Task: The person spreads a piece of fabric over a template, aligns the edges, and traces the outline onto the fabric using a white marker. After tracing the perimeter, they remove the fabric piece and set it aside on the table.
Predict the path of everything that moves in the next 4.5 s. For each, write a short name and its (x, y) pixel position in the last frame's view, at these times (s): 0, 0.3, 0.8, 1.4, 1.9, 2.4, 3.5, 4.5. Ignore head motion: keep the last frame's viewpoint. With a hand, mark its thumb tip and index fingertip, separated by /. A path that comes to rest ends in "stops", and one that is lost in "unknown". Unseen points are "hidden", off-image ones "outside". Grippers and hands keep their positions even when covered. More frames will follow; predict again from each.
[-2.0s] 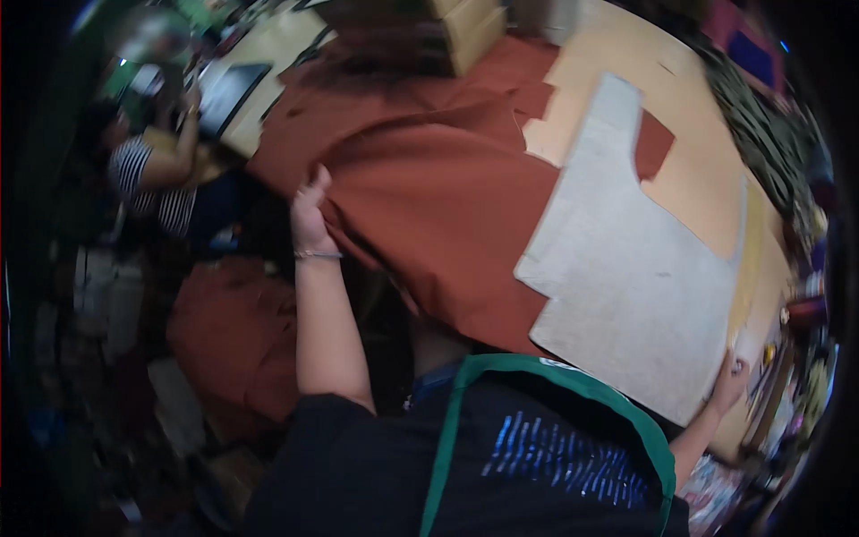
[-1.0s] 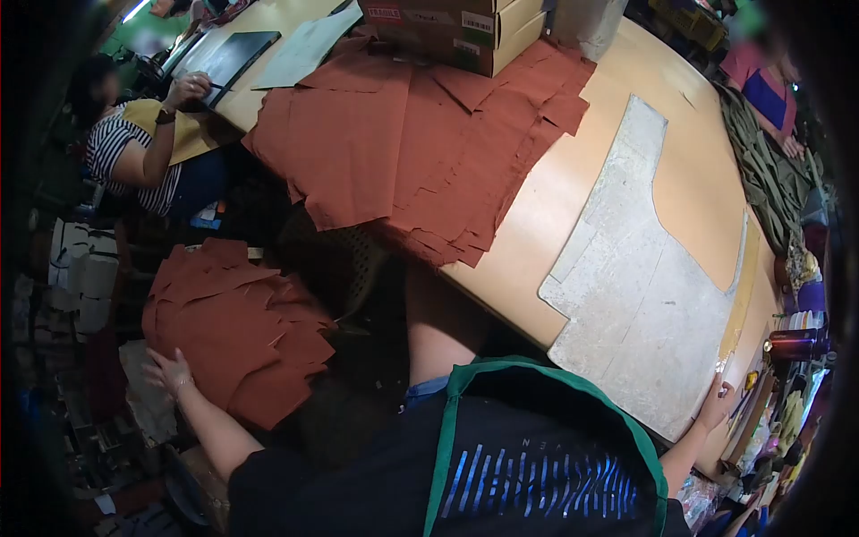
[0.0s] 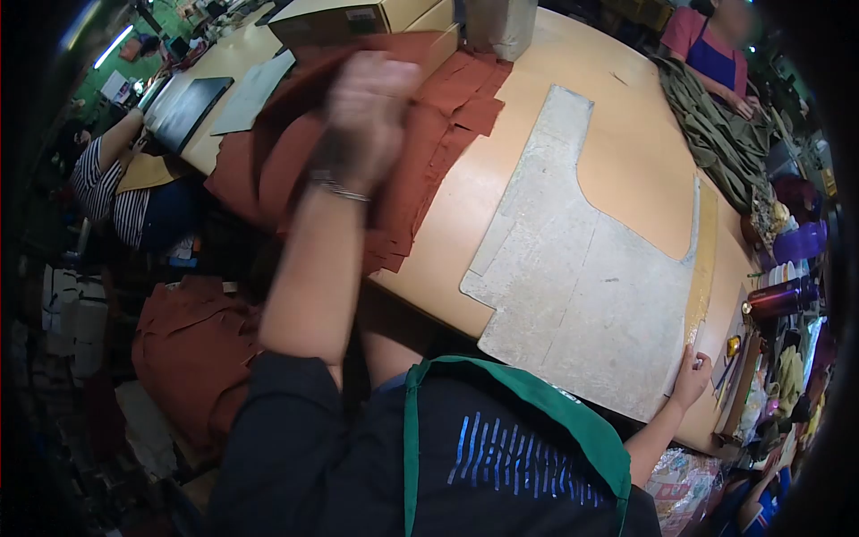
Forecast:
rust-red fabric piece: (315, 134) (501, 209) (583, 298) (565, 314) (583, 313) (584, 292) (613, 282) (598, 302)
gray U-shaped template with taped edge: (591, 289) (631, 344) (588, 120) (588, 120) (588, 120) (588, 120) (722, 299) (752, 318)
white marker: (699, 361) (698, 362) (704, 377) hidden hidden hidden (719, 351) (734, 361)
left hand: (395, 91)/(409, 78) (662, 303)/(663, 289) (653, 368)/(657, 362) (552, 238)/(549, 204) (579, 204)/(570, 181) (569, 152)/(561, 107) (562, 223)/(558, 182) (529, 253)/(519, 206)
right hand: (690, 348)/(697, 357) (690, 348)/(697, 357) (698, 363)/(701, 366) (705, 267)/(709, 263) (671, 304)/(684, 305) (706, 265)/(701, 269) (710, 334)/(715, 337) (727, 353)/(727, 340)

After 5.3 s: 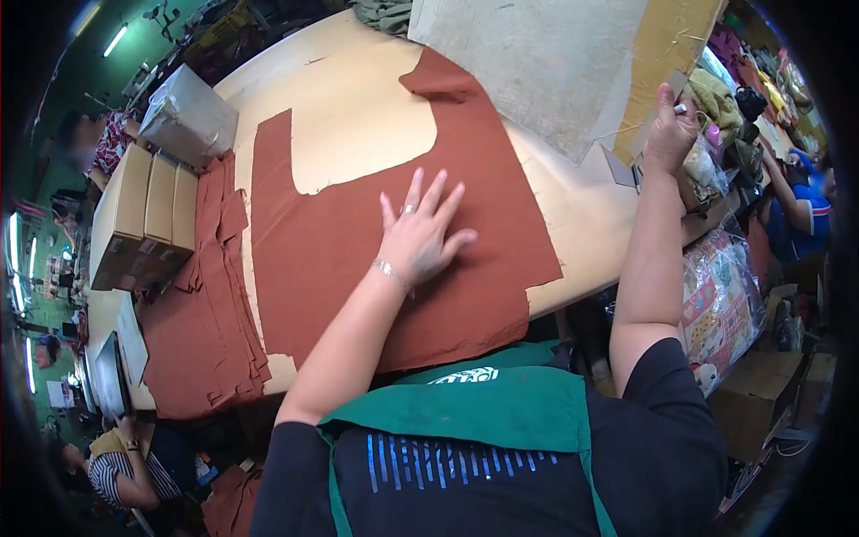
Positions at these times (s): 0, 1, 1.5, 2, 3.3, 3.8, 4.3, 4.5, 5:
rust-red fabric piece: (403, 268) (443, 212) (383, 255) (457, 340) stops
gray U-shaped template with taped edge: (550, 60) (644, 71) (595, 100) (490, 169) (394, 238) stops
white marker: (680, 109) (733, 201) (764, 216) (722, 200) (555, 185) (542, 177) (543, 171) (547, 166) (539, 161)
left hand: (468, 237)/(452, 187) (479, 233)/(456, 176) (429, 224)/(393, 186) (317, 196)/(286, 185) (268, 292)/(255, 277) (278, 286)/(257, 274) stops
right hand: (665, 85)/(661, 85) (726, 178)/(727, 169) (759, 192)/(758, 176) (712, 188)/(701, 170) (537, 189)/(539, 175) (524, 184)/(537, 168) (527, 175)/(542, 168) (525, 177)/(535, 169) (520, 172)/(528, 159)

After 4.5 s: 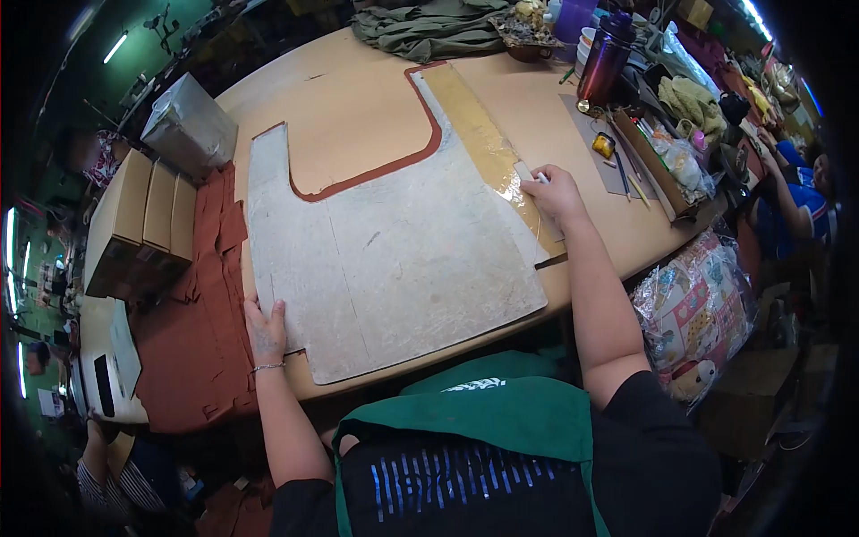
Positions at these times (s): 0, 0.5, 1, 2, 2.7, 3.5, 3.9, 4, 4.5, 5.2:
gray U-shaped template with taped edge: (396, 252) (390, 252) (392, 250) (390, 260) (392, 259) (392, 241) (392, 241) (392, 240) (392, 240) (381, 240)
white marker: (542, 177) (534, 173) (533, 185) hidden (562, 247) (552, 196) stops
left hand: (277, 302)/(258, 291) (276, 297)/(256, 287) (286, 302)/(253, 286) (391, 373)/(385, 352) (281, 359)/(266, 333) (268, 283)/(260, 279) (272, 280)/(261, 266) (273, 279)/(260, 263) (280, 290)/(262, 265) (284, 292)/(269, 270)
right hand: (521, 188)/(530, 181) (516, 184)/(523, 171) (516, 194)/(525, 176) (534, 314)/(526, 304) (552, 258)/(551, 230) (532, 202)/(543, 199) stops

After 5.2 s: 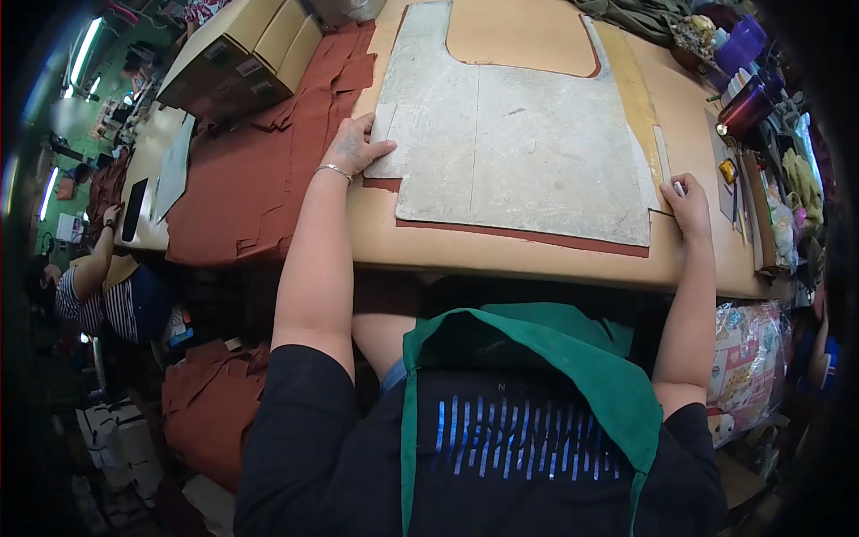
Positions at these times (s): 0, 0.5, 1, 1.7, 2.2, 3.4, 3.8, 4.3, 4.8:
white marker: (678, 188) (679, 189) (678, 190) (677, 191) (675, 189) (441, 179) (375, 167) (429, 178) (436, 215)
left hand: (394, 147)/(385, 122) (391, 148)/(380, 119) (390, 146)/(376, 110) (389, 149)/(379, 117) (387, 150)/(372, 117) (374, 171)/(369, 126) (372, 169)/(368, 128) (377, 168)/(374, 123) (414, 191)/(406, 144)
right hand: (662, 185)/(671, 185) (662, 185)/(672, 185) (663, 185)/(672, 184) (663, 183)/(673, 182) (662, 184)/(673, 182) (431, 183)/(429, 183) (365, 171)/(370, 174) (415, 188)/(419, 189) (428, 222)/(438, 218)

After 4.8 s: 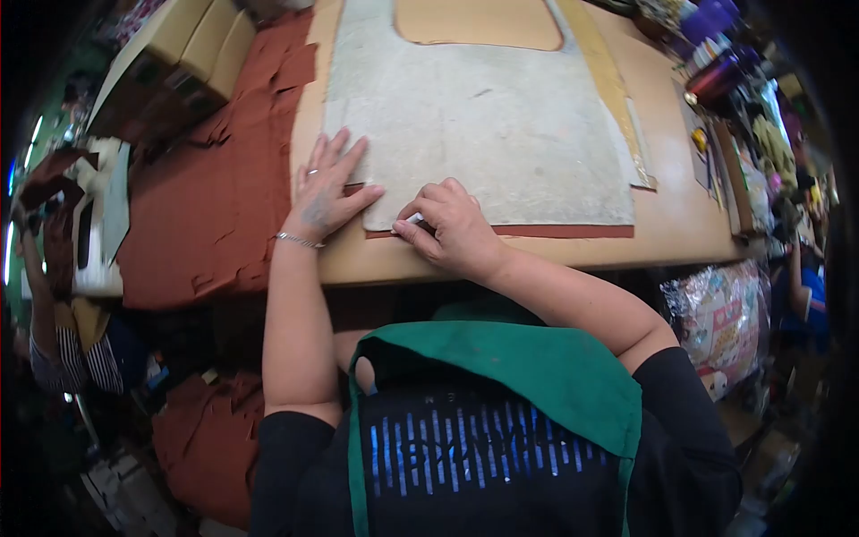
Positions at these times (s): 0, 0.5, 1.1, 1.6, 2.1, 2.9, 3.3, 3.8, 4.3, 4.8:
white marker: (411, 222) (695, 229) (653, 185) (668, 197) (668, 186) (696, 190) (661, 182) (624, 165) (611, 182) (623, 173)
left hand: (378, 195)/(362, 142) (368, 189)/(366, 132) (614, 241)/(624, 212) unknown
right hand: (403, 232)/(413, 225) (689, 220)/(687, 226) (648, 182)/(650, 186) (662, 194)/(664, 196) (662, 183)/(661, 186) (689, 182)/(686, 190) (659, 177)/(655, 184) (631, 170)/(633, 165) (613, 196)/(621, 191) (623, 189)/(618, 179)

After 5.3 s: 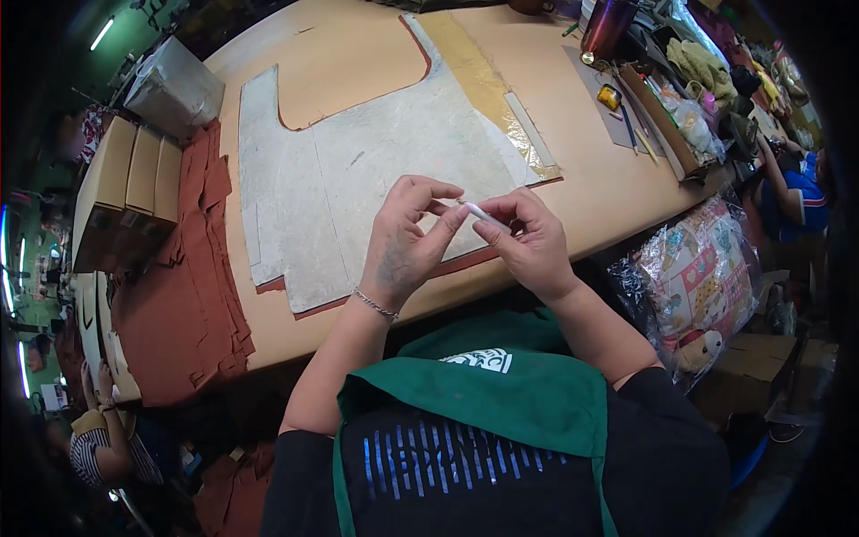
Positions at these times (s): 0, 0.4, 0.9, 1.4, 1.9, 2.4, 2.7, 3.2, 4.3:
white marker: (476, 212) (486, 224) (485, 223) (475, 210) (566, 160) (576, 173) (556, 180) (581, 174) (554, 206)
left hand: (462, 212)/(455, 204) (453, 219)/(455, 213) (469, 230)/(471, 226) (472, 237)/(471, 233) (511, 312)/(526, 267) (512, 329)/(526, 297) (501, 262)/(508, 226) (506, 270)/(513, 230) (395, 233)/(393, 213)
right hand: (479, 227)/(481, 213) (483, 234)/(488, 222) (484, 233)/(487, 219) (492, 213)/(485, 211) (572, 167)/(571, 163) (573, 171)/(573, 168) (557, 179)/(555, 177) (575, 170)/(576, 170) (556, 209)/(550, 196)

